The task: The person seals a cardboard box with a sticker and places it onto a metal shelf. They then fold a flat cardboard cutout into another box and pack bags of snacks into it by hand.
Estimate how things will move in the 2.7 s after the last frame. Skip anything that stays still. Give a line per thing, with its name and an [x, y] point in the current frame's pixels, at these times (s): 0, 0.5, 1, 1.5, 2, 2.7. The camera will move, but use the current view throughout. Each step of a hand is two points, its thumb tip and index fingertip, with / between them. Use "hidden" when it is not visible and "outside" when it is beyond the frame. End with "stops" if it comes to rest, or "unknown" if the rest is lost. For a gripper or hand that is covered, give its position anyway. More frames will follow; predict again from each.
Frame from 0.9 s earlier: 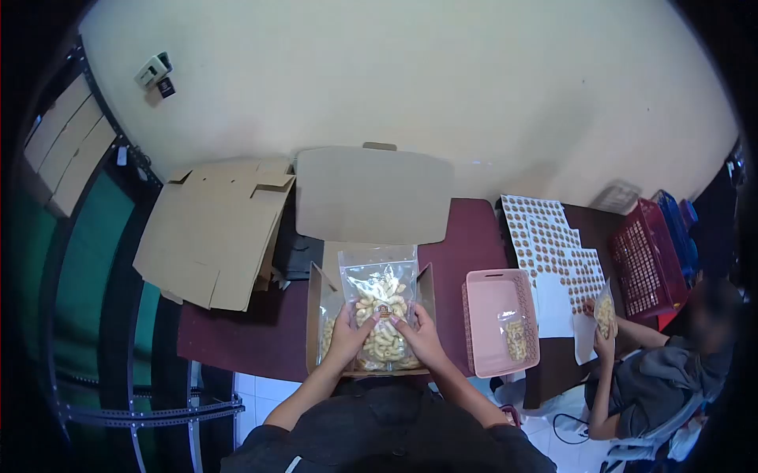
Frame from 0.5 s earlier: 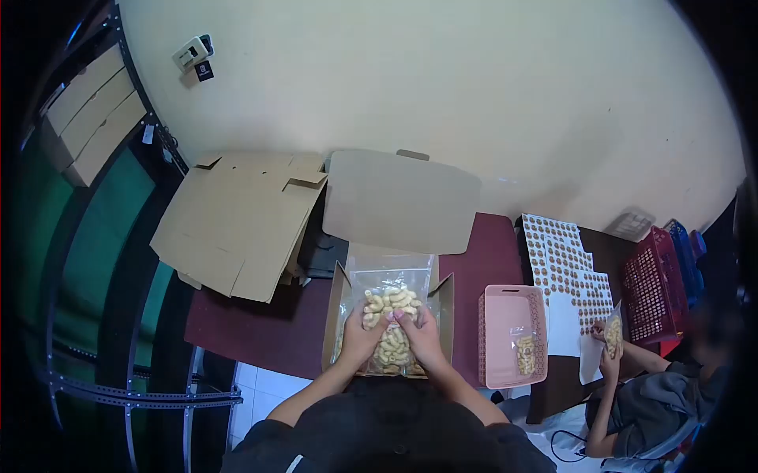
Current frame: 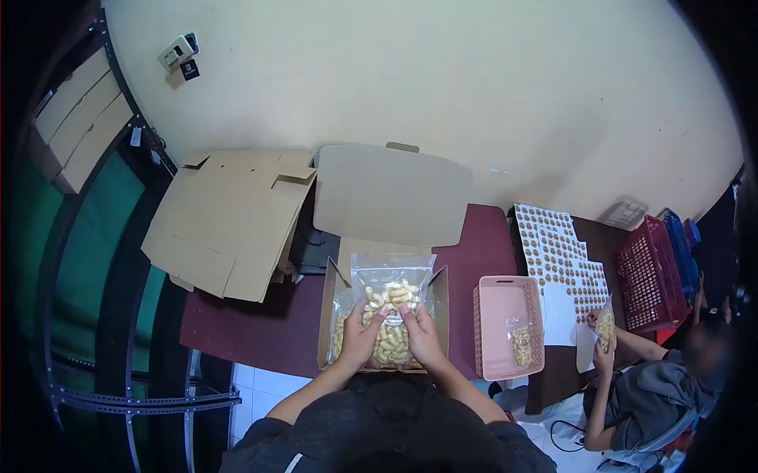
clear zip bag of pale snacks: [391, 310] [392, 310] [396, 310] [401, 313] [401, 315] [394, 326]
left hand: [384, 312]/[378, 302] [389, 313]/[378, 299] [391, 316]/[381, 297] [399, 335]/[389, 304] [400, 333]/[388, 301] [393, 315]/[390, 307]

